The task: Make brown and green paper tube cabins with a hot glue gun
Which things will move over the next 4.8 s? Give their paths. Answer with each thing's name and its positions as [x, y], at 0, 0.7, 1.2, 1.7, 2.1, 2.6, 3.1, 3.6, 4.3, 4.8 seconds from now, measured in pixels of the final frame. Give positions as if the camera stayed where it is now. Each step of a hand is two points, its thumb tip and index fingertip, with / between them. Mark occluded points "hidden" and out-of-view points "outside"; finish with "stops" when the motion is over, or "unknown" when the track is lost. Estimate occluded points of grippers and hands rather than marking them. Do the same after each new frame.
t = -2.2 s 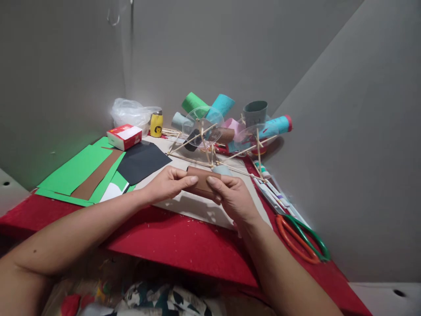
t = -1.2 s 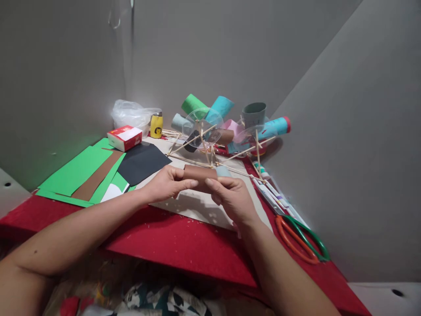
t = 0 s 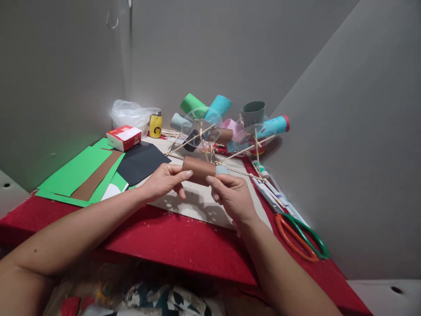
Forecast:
brown paper tube: [199, 170] [199, 171] [197, 170] [197, 171] [196, 172] [195, 168] [195, 170] [195, 168] [201, 164] [209, 177]
left hand: [196, 174]/[195, 183] [197, 177]/[200, 181] [196, 174]/[199, 175] [196, 178]/[200, 179] [196, 173]/[201, 177] [195, 176]/[198, 174] [194, 175]/[198, 178] [194, 176]/[197, 176] [194, 169]/[196, 169] [202, 178]/[203, 182]
right hand: [207, 177]/[213, 194] [208, 176]/[209, 184] [204, 179]/[210, 194] [208, 175]/[209, 188] [204, 178]/[206, 191] [206, 175]/[205, 190] [204, 178]/[207, 195] [202, 179]/[204, 185] [234, 171]/[224, 169] [214, 178]/[213, 191]

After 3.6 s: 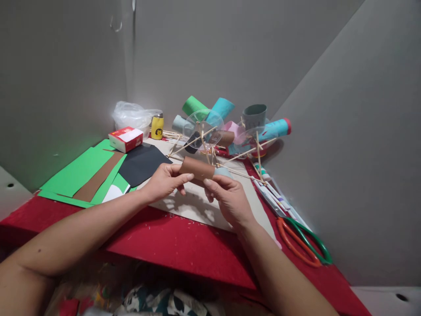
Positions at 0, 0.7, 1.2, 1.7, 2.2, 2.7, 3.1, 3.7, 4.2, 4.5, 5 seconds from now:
brown paper tube: [197, 170] [199, 167] [206, 178] [187, 172] stops
pale gray-green paper tube: [223, 172] [223, 172] [223, 172] [223, 172] [225, 178] [220, 182] [211, 172] [219, 185] [214, 181] [215, 187] [224, 192]
left hand: [196, 178]/[199, 178] [196, 171]/[198, 172] [204, 181]/[205, 184] [190, 182]/[186, 185] [186, 179]/[192, 160] [200, 186]/[201, 165] [199, 180]/[198, 179] [204, 192]/[202, 191] [206, 189]/[201, 188] [212, 196]/[204, 196] [213, 201]/[208, 208]
right hand: [204, 181]/[206, 188] [236, 173]/[226, 172] [216, 181]/[215, 193] [249, 173]/[241, 169] [234, 181]/[226, 173] [219, 192]/[209, 181] [262, 185]/[251, 178] [229, 207]/[225, 207] [234, 204]/[242, 187] [233, 203]/[230, 198] [242, 197]/[237, 204]

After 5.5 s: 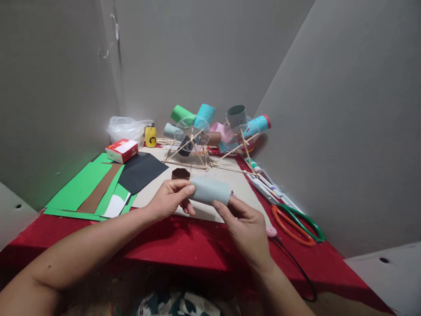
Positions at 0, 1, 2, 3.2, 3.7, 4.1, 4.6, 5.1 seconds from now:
pale gray-green paper tube: [210, 190] [215, 197] [207, 208] [207, 215] [202, 183] [191, 169] [222, 158] [219, 157]
left hand: [200, 187]/[200, 197] [205, 199]/[203, 208] [206, 206]/[199, 209] [203, 219]/[196, 215] [195, 181]/[191, 187] [187, 174]/[188, 180] [181, 173]/[180, 162] [180, 188]/[186, 178]
right hand: [214, 202]/[212, 207] [219, 209]/[219, 219] unknown

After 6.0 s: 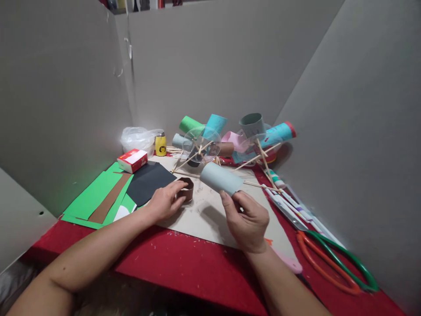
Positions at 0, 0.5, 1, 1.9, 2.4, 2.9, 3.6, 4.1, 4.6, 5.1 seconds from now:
pale gray-green paper tube: [221, 179] [221, 180] [213, 183] [198, 188] [199, 193] [195, 194] [201, 193] [206, 192] [204, 196] [203, 195]
left hand: [183, 198]/[188, 187] [184, 201]/[195, 185] [189, 217]/[202, 209] [184, 195]/[184, 185] [188, 197]/[191, 197] [178, 187]/[179, 193] [185, 189]/[187, 196] [187, 193]/[189, 191] [186, 192]/[188, 197] [186, 191]/[188, 193]
right hand: [222, 194]/[232, 212] [221, 195]/[232, 215] [215, 199]/[224, 217] [207, 196]/[212, 212] [208, 197]/[212, 215] [200, 211]/[203, 213] [203, 199]/[209, 213] [208, 200]/[209, 215] [205, 204]/[203, 213] [203, 207]/[198, 211]

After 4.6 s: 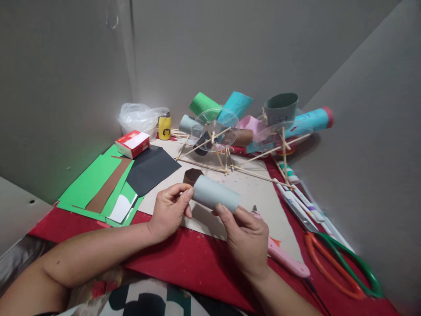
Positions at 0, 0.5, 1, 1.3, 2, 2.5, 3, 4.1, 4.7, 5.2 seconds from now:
pale gray-green paper tube: [216, 195] [214, 194] [215, 199] [216, 194] [215, 195] [204, 186] [208, 188] [208, 190] [216, 184] [218, 187]
left hand: [195, 189]/[196, 194] [195, 189]/[196, 190] [194, 188]/[197, 197] [192, 186]/[197, 182] [196, 189]/[197, 199] [196, 189]/[198, 196] [202, 200]/[204, 212] [200, 196]/[200, 194] [198, 204]/[194, 178] unknown
right hand: [218, 206]/[213, 214] [214, 209]/[208, 212] [214, 213]/[208, 210] [217, 207]/[210, 207] [216, 206]/[211, 211] [221, 202]/[217, 196] [230, 198]/[227, 193] [226, 199]/[226, 206] [240, 189]/[234, 191] [236, 183]/[235, 182]

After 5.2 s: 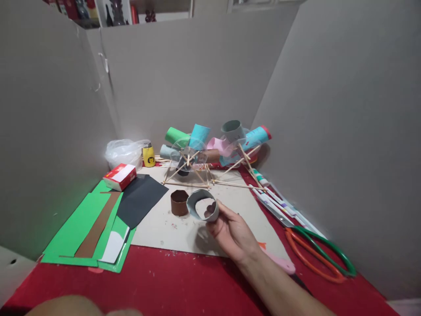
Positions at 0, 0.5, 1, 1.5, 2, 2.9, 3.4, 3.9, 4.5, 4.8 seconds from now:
brown paper tube: [180, 203] [180, 203] [180, 203] [180, 203] [181, 196] [182, 188] stops
pale gray-green paper tube: [203, 205] [202, 213] [198, 219] [216, 195] [212, 197] [202, 202] stops
pink hot glue gun: [275, 260] [275, 260] [275, 260] [275, 260] [275, 260] [275, 260] [253, 245] [248, 224] [255, 233] [255, 233]
green paper sheet: [78, 224] [78, 224] [78, 224] [78, 224] [78, 224] [78, 224] [78, 224] [78, 224] [86, 214] [92, 207]
right hand: [213, 200]/[212, 199] [216, 202]/[215, 203] [211, 208]/[208, 209] [231, 194]/[229, 196] [217, 196]/[211, 193] [264, 233]/[258, 217] [255, 249]/[248, 238] [247, 227]/[246, 218] [182, 247]/[191, 258] [179, 258]/[189, 272]

